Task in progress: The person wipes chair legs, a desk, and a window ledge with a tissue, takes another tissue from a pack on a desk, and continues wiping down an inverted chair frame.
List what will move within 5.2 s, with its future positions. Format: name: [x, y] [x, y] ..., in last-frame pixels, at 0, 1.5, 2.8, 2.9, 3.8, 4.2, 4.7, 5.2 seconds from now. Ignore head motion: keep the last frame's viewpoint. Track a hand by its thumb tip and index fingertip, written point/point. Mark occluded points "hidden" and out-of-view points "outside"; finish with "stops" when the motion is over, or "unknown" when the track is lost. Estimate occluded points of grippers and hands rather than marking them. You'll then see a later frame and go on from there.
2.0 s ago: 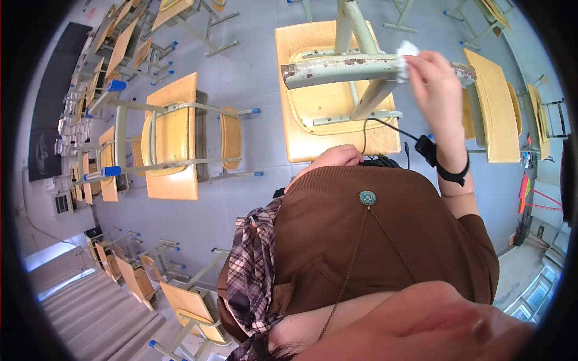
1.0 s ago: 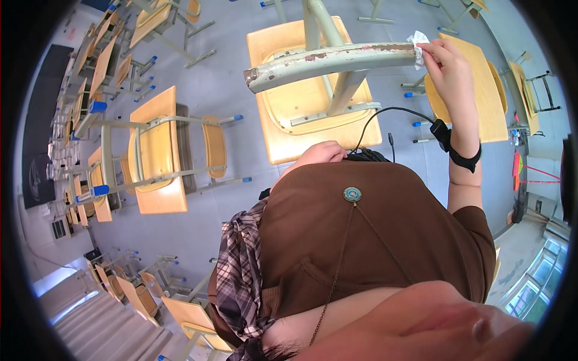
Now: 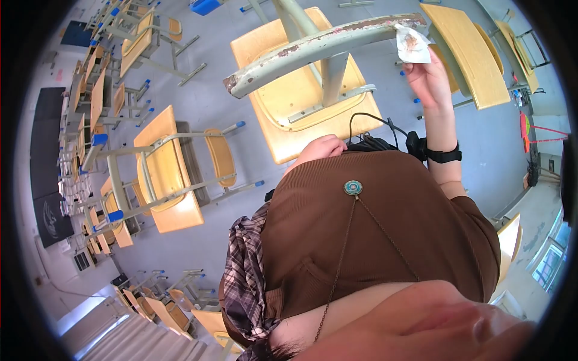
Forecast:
crumpled white tissue: [413, 44] [228, 79] [271, 104] [281, 101] [349, 81] [369, 64] [345, 81] [308, 129]
left hand: [342, 148]/[342, 149] [329, 154]/[330, 155] [308, 161]/[309, 161] [307, 161]/[309, 161] [318, 137]/[319, 137] [323, 105]/[316, 94] [330, 105]/[322, 87] [296, 158]/[296, 150]
right hand: [418, 52]/[409, 38] [237, 75]/[228, 70] [279, 101]/[269, 96] [285, 100]/[277, 100] [351, 82]/[342, 75] [370, 70]/[368, 59] [351, 81]/[350, 76] [314, 123]/[310, 121]

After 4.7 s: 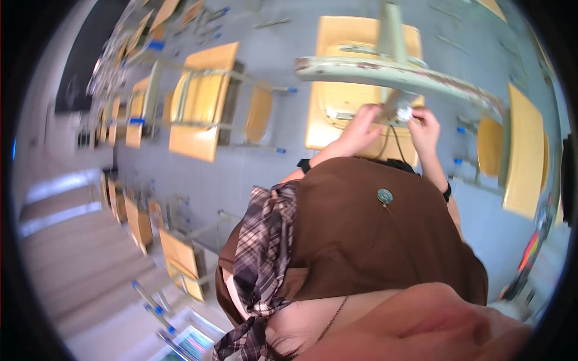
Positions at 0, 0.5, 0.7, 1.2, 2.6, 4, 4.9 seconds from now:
crumpled white tissue: [405, 114] [349, 136] [299, 155] [215, 167] [210, 126] [189, 136] [144, 96]
left hand: [380, 126]/[382, 107] [325, 155]/[328, 147] [288, 175]/[292, 168] [229, 204]/[231, 200] [188, 184]/[191, 180] [171, 139]/[172, 131] [181, 152]/[184, 138]
right hand: [409, 117]/[411, 112] [357, 134]/[355, 131] [306, 152]/[301, 151] [219, 166]/[217, 163] [208, 124]/[210, 120] [189, 135]/[190, 133] [142, 100]/[143, 96]

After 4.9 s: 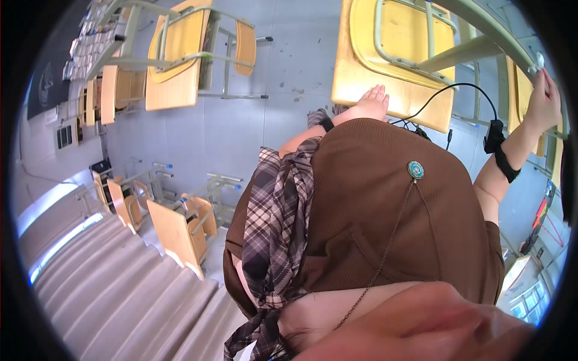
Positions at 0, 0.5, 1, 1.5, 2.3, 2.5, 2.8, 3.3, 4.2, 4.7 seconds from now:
crumpled white tissue: [537, 63] [527, 52] [512, 38] [518, 45] [529, 58] [543, 78] [510, 33] [528, 65] hidden hidden
left hand: [383, 119]/[386, 95] [379, 123]/[379, 98] [383, 119]/[384, 94] [386, 120]/[388, 95] [380, 89]/[368, 64] [387, 91]/[380, 64] [390, 93]/[383, 67] [394, 98]/[387, 73] [415, 110]/[409, 84] unknown

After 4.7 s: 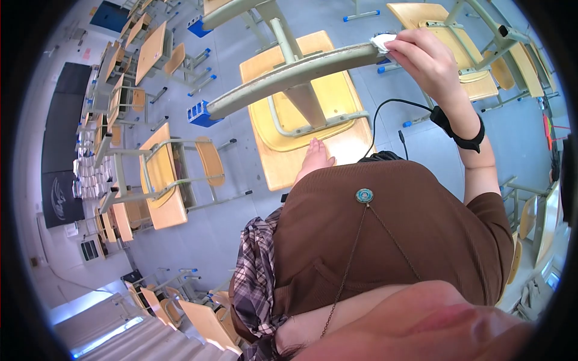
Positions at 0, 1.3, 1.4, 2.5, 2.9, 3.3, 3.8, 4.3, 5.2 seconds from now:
crumpled white tissue: [383, 42] [403, 52] [407, 53] [389, 39] [383, 24] [404, 21] [383, 36] [378, 26] [379, 39]
right hand: [398, 51]/[395, 42] [408, 47]/[399, 43] [411, 49]/[398, 44] [400, 36]/[396, 30] [394, 22]/[393, 19] [410, 21]/[402, 23] [384, 30]/[378, 28] [379, 22]/[382, 19] [378, 40]/[374, 36]

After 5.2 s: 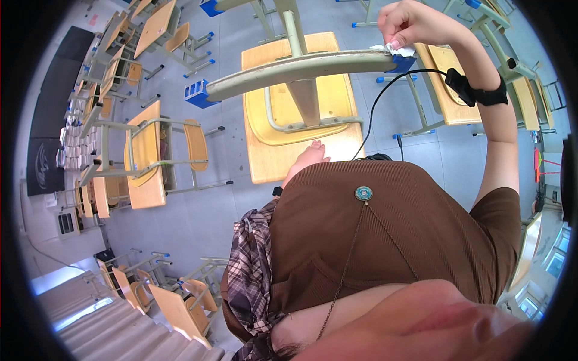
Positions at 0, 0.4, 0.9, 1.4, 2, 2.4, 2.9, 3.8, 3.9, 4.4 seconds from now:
crumpled white tissue: [396, 49] [395, 44] [422, 15] [347, 42] [276, 47] [272, 60] [279, 69] [346, 102] [351, 86] [331, 118]
left hand: [328, 160]/[321, 146] [327, 159]/[320, 147] [326, 161]/[319, 149] [315, 166]/[308, 156] [301, 171]/[295, 161] [297, 173]/[292, 162] [294, 174]/[288, 166] [285, 182]/[281, 167] stops
right hand: [395, 50]/[391, 45] [395, 39]/[392, 38] [432, 14]/[416, 9] [358, 45]/[347, 36] [297, 46]/[287, 42] [294, 59]/[277, 56] [296, 77]/[279, 74] [349, 109]/[349, 103] [349, 93]/[349, 91] [334, 118]/[333, 115]

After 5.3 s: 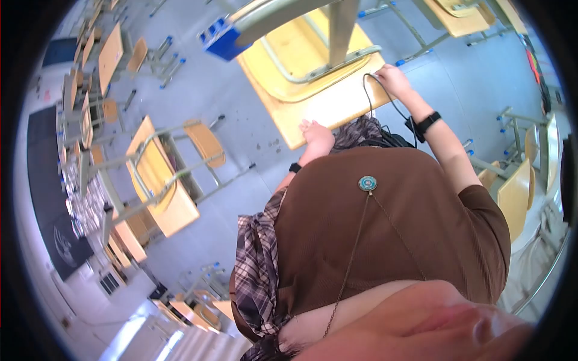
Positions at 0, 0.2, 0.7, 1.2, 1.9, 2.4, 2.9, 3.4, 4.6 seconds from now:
crumpled white tissue: [374, 77] [370, 82] [457, 95] [502, 170] [512, 186] [518, 184] [543, 151] [551, 156] [554, 155]
left hand: [328, 135]/[311, 121] [329, 135]/[313, 125] [389, 131]/[372, 124] [477, 131]/[472, 121] [517, 113]/[514, 106] [534, 127]/[531, 125] [544, 109]/[542, 110] unknown
right hand: [379, 77]/[377, 75] [373, 85]/[373, 85] [458, 100]/[456, 99] [503, 174]/[503, 172] [514, 189]/[512, 189] [519, 185]/[518, 186] [544, 152]/[543, 153] [552, 158]/[551, 159] [555, 156]/[554, 157]

